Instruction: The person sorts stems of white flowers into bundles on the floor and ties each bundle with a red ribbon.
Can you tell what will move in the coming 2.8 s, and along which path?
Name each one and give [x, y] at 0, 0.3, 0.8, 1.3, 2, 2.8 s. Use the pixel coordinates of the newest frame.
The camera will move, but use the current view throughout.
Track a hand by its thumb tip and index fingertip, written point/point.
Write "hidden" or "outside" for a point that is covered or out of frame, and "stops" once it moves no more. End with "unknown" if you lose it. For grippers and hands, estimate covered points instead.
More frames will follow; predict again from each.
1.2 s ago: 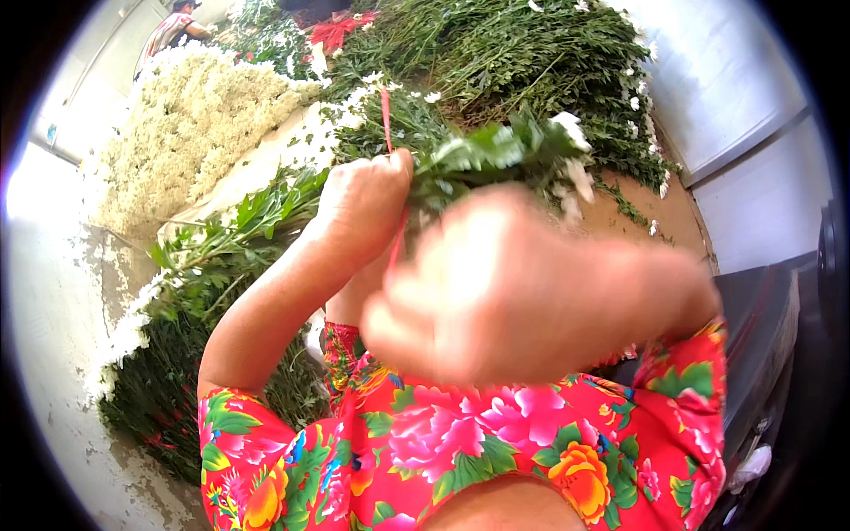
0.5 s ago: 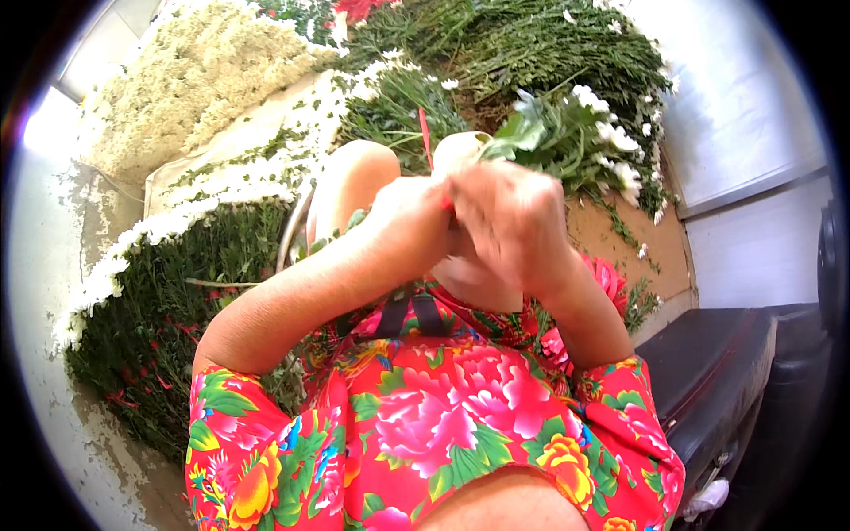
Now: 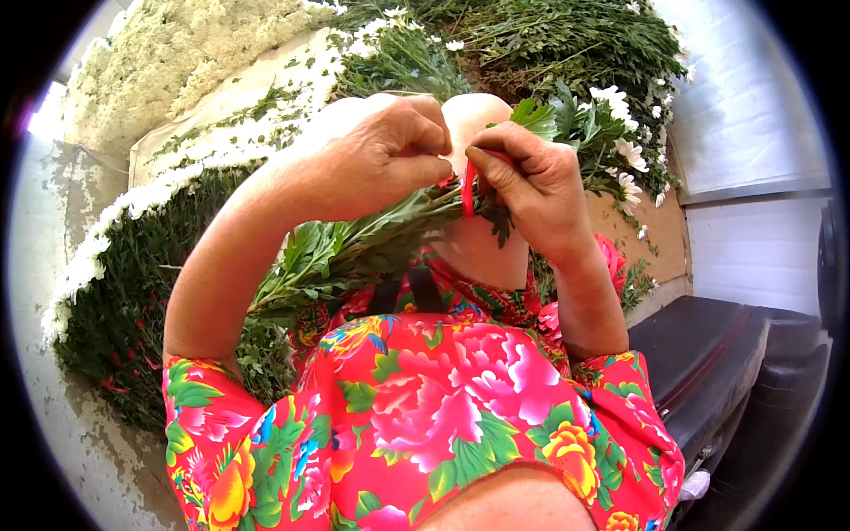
bundle of white flowers: [438, 210] [436, 217] [443, 216] [432, 222] [432, 212] [472, 218]
red ribbon: [467, 183] [475, 181] [457, 157] [460, 178] [454, 187] [466, 182]
left hand: [433, 164]/[418, 169] [444, 131]/[452, 160] [458, 167]/[464, 163] [461, 180]/[437, 181] [405, 178]/[392, 172] [465, 194]/[471, 182]
right hand: [476, 154]/[471, 153] [484, 157]/[482, 147] [479, 160]/[473, 143] [465, 212]/[469, 197] [501, 190]/[499, 180] [489, 183]/[484, 163]

